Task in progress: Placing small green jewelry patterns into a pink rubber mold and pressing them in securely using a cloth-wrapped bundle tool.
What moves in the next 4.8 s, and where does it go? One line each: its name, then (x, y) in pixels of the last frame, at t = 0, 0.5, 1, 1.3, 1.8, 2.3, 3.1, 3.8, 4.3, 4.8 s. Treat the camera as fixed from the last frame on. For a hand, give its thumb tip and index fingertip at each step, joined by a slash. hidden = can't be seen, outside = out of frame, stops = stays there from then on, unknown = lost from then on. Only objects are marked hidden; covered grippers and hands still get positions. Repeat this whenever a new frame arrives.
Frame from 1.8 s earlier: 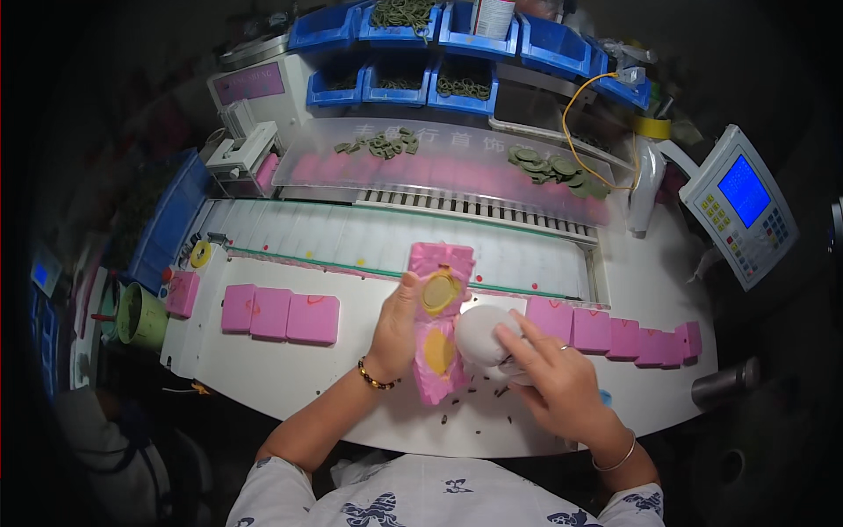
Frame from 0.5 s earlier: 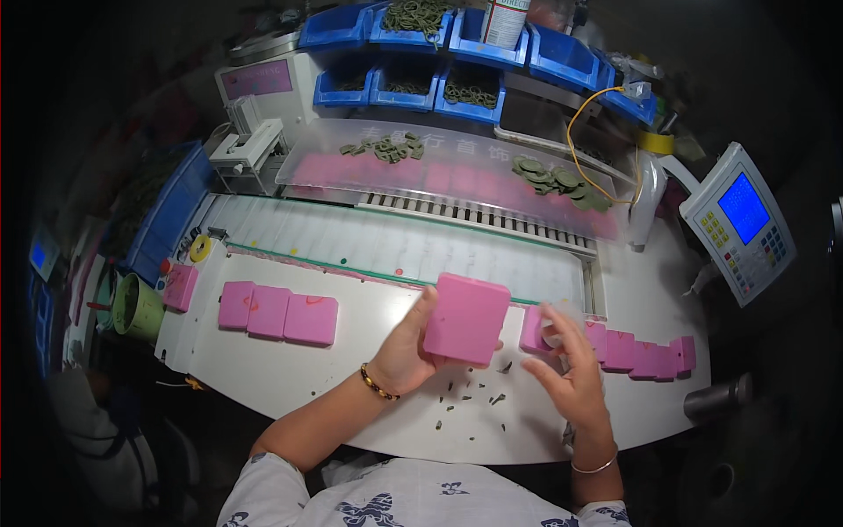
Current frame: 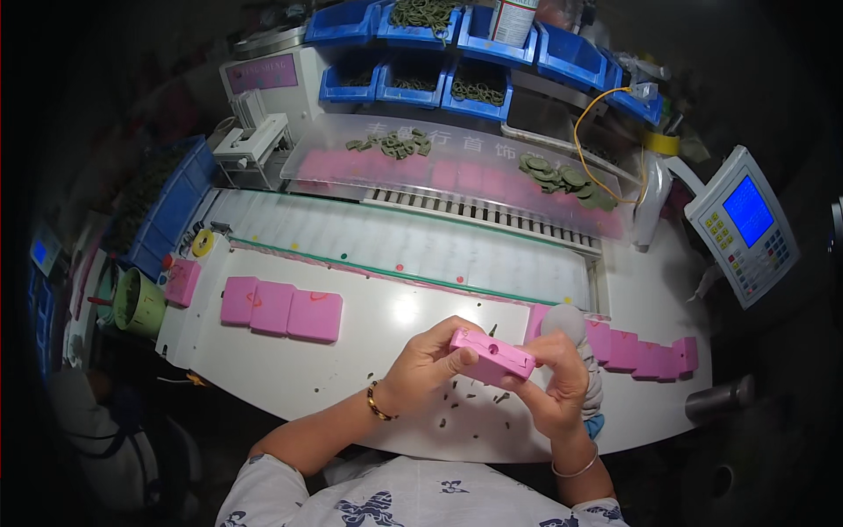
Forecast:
pink rubber mold: (493, 358) (477, 348) (358, 221) (296, 213) stops
pink rubber mold with red mark: (315, 316) (315, 316) (315, 316) (315, 316) (322, 310) (442, 320) (470, 333) (485, 349) (489, 353) (500, 348)
green wax jewelry pattern: hidden hidden hidden hidden hidden hidden (449, 315) (473, 339) (468, 350) (448, 321)
left hand: (471, 359)/(480, 338) (461, 389)/(468, 326) (376, 238)/(345, 216) (353, 250)/(328, 215) (335, 342)/(326, 288) (439, 337)/(444, 309) (438, 302)/(446, 312) (463, 302)/(481, 317) (468, 312)/(486, 321) (476, 348)/(475, 313)
right hand: (499, 379)/(518, 357) (507, 353)/(518, 307) (487, 445)/(501, 393) (452, 423)/(456, 370) (446, 357)/(461, 305) (449, 381)/(450, 351) (470, 384)/(467, 370) (472, 369)/(473, 336) (465, 381)/(474, 351) (469, 373)/(489, 346)

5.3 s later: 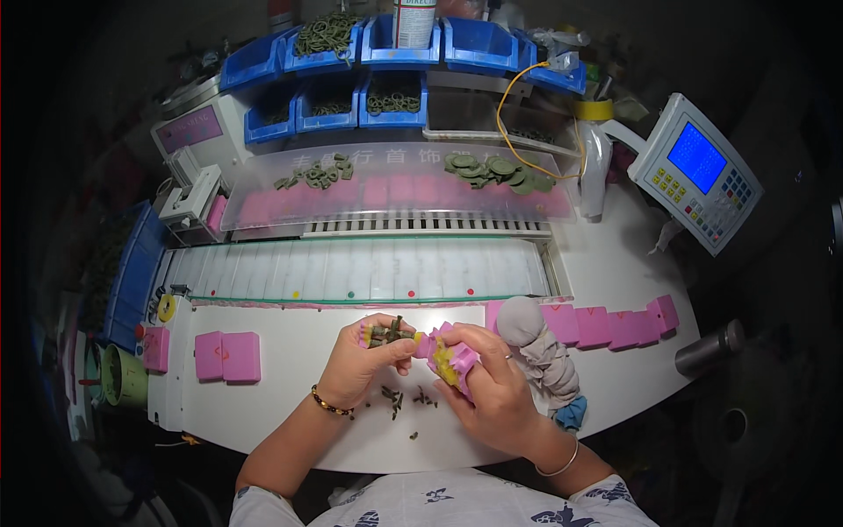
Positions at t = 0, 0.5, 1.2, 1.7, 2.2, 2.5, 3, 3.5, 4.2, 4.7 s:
pink rubber mold with red mark: (452, 360) (461, 373) (486, 388) (447, 398) (441, 386) stops
green wax jewelry pattern: (390, 335) (403, 357) (378, 326) (412, 337) (434, 332) (450, 343) (458, 369) (489, 343) (449, 360) (453, 367)
small pink and yellow mold insert: (365, 335) hidden hidden hidden (406, 334) (422, 341) (435, 367) (396, 354) (416, 368) (424, 382)
left hand: (411, 346)/(409, 332) (429, 368)/(425, 362) (379, 312)/(392, 307) (412, 341)/(413, 323) (411, 339)/(418, 311) (422, 354)/(425, 334) (429, 374)/(431, 362) (390, 350)/(402, 341) (450, 368)/(444, 370) (452, 376)/(450, 367)
right hand: (444, 384)/(449, 360) (459, 398)/(463, 376) (495, 363)/(485, 351) (460, 376)/(464, 345) (471, 367)/(462, 355) (480, 353)/(476, 329) (446, 377)/(446, 363) (501, 323)/(476, 318) (470, 368)/(468, 354) (472, 368)/(482, 377)

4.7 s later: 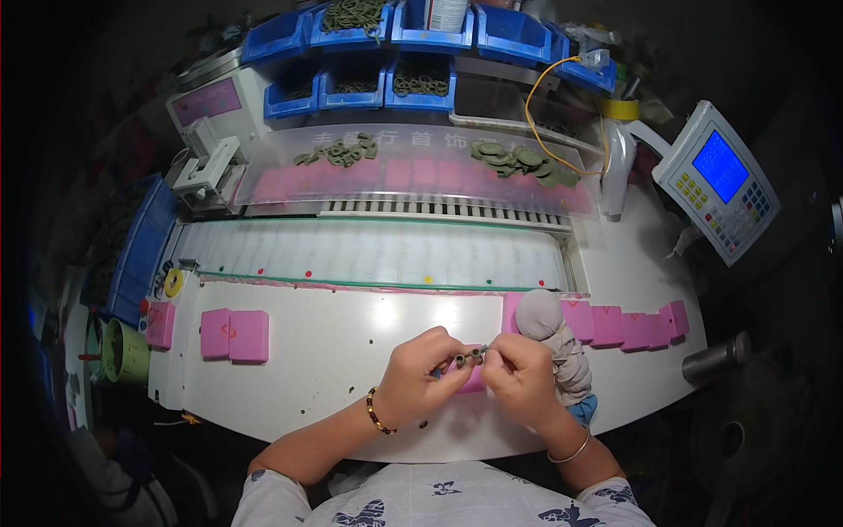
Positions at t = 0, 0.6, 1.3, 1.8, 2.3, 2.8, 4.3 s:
pink rubber mold with red mark: (469, 377) (469, 377) (469, 377) (469, 377) (469, 377) (469, 377) (458, 363)
green wax jewelry pattern: (469, 357) (461, 336) hidden hidden hidden hidden hidden
small pink and yellow mold insert: (439, 370) (425, 350) (437, 344) (445, 340) (585, 288) (548, 310) hidden
left hand: (468, 366)/(466, 357) (461, 344)/(461, 347) (440, 323)/(453, 339) (442, 344)/(444, 305) (453, 358)/(454, 321) (432, 353)/(436, 326) (432, 408)/(443, 330)
right hand: (487, 359)/(497, 369) (485, 351)/(481, 327) (616, 149)/(602, 145) (479, 338)/(471, 313) (568, 306)/(570, 302) (560, 312)/(560, 305) (478, 415)/(477, 403)

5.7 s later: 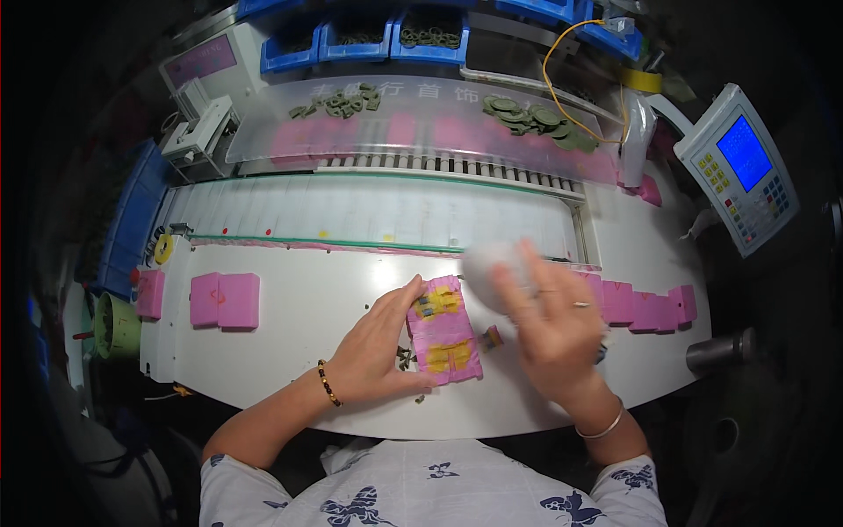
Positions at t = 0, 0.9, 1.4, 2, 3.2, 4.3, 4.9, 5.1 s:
pink rubber mold with red mark: (443, 331) (440, 323) (444, 332) (445, 332) (443, 332) (445, 335) (458, 347) (461, 351)
cloth-wrapped bundle tool: (526, 303) (488, 368) (531, 350) (591, 316) stops
small pink and yellow mold insert: (489, 340) (489, 340) (492, 339) (495, 338) (574, 279) (465, 305) (473, 316) (477, 318)
left hand: (434, 385)/(416, 279) (433, 386)/(407, 270) (435, 389)/(412, 275) (435, 388)/(424, 285) (433, 386)/(424, 287) (435, 387)/(442, 308) (448, 321)/(444, 279) (451, 314)/(454, 290)
right hand: (526, 306)/(512, 257) (475, 378)/(444, 354) (528, 360)/(502, 325) (498, 347)/(498, 330) (570, 288)/(576, 273) (467, 305)/(467, 291) (483, 309)/(493, 298) (489, 309)/(490, 296)

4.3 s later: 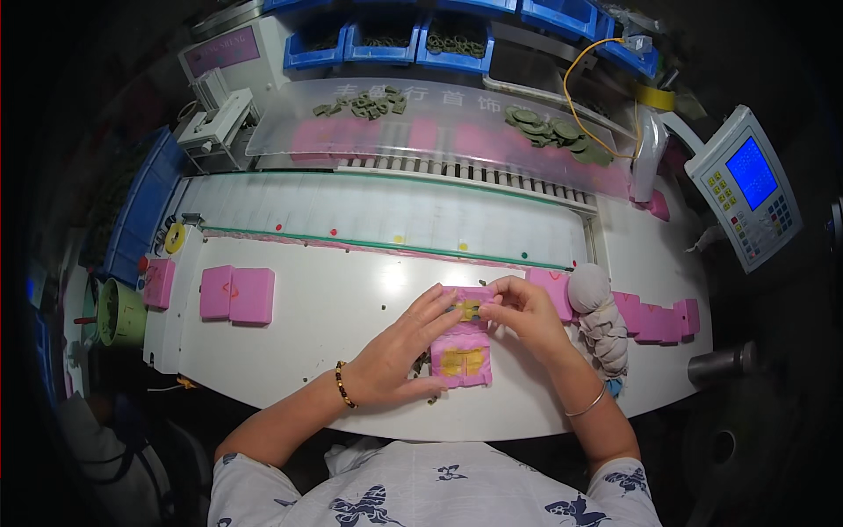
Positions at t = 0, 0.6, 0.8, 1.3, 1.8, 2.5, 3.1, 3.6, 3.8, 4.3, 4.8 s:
pink rubber mold with red mark: (461, 339) (480, 353) (485, 357) (487, 355) (491, 355) (489, 356) (487, 353) (489, 340) (495, 330) (498, 321) (381, 207)
small pink and yellow mold insert: (482, 310) (493, 320) (497, 321) (495, 322) (499, 321) (498, 329) (498, 333) (498, 338) hidden hidden hidden
left hand: (448, 390)/(461, 312) (466, 325)/(463, 283) (470, 318)/(473, 294) (480, 336)/(477, 292) (474, 338)/(471, 284) (471, 345)/(468, 289) (471, 345)/(472, 300) (459, 319)/(475, 316) (457, 306)/(482, 307) (478, 336)/(451, 296) (394, 225)/(366, 197)
right hand: (482, 310)/(483, 297) (501, 315)/(510, 304) (506, 315)/(508, 302) (502, 320)/(499, 311) (498, 335)/(491, 312) (496, 347)/(493, 320) (511, 335)/(495, 328) (522, 327)/(493, 326) (528, 323)/(499, 317) (501, 325)/(509, 322) (512, 319)/(515, 290)

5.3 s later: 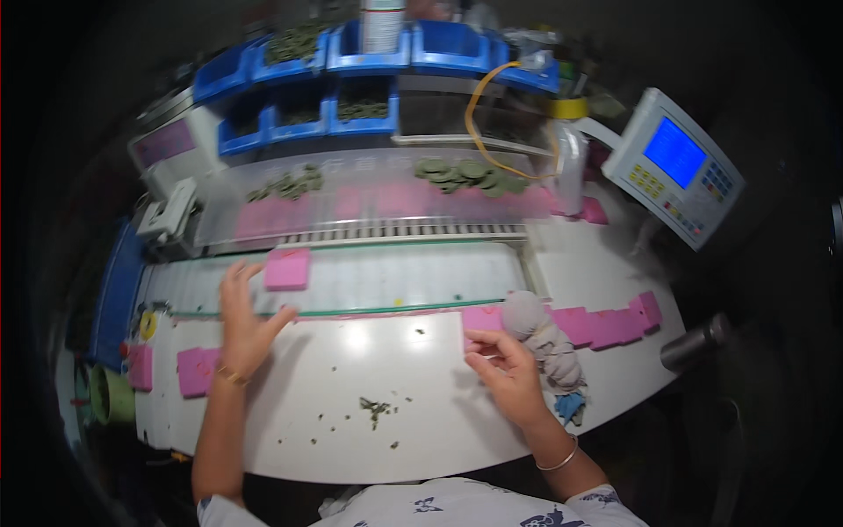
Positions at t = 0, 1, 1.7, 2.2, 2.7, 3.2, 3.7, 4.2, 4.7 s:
pink rubber mold with red mark: (211, 368) (421, 360) (407, 349) (421, 363) (419, 364) (432, 383) (435, 384) (431, 405) (424, 415)
left hand: (288, 316)/(260, 273) (419, 383)/(424, 325) (406, 386)/(395, 309) (426, 378)/(430, 347) (415, 383)/(417, 355) (436, 391)/(441, 374) (423, 342)/(428, 351) (417, 348)/(429, 352) (400, 346)/(428, 355)
right hand: (470, 357)/(471, 333) (464, 370)/(467, 348) (676, 222)/(679, 211) (610, 268)/(618, 253) (453, 377)/(460, 359) (456, 386)/(455, 374) (450, 430)/(459, 415) (437, 406)/(432, 381) (426, 428)/(418, 397)

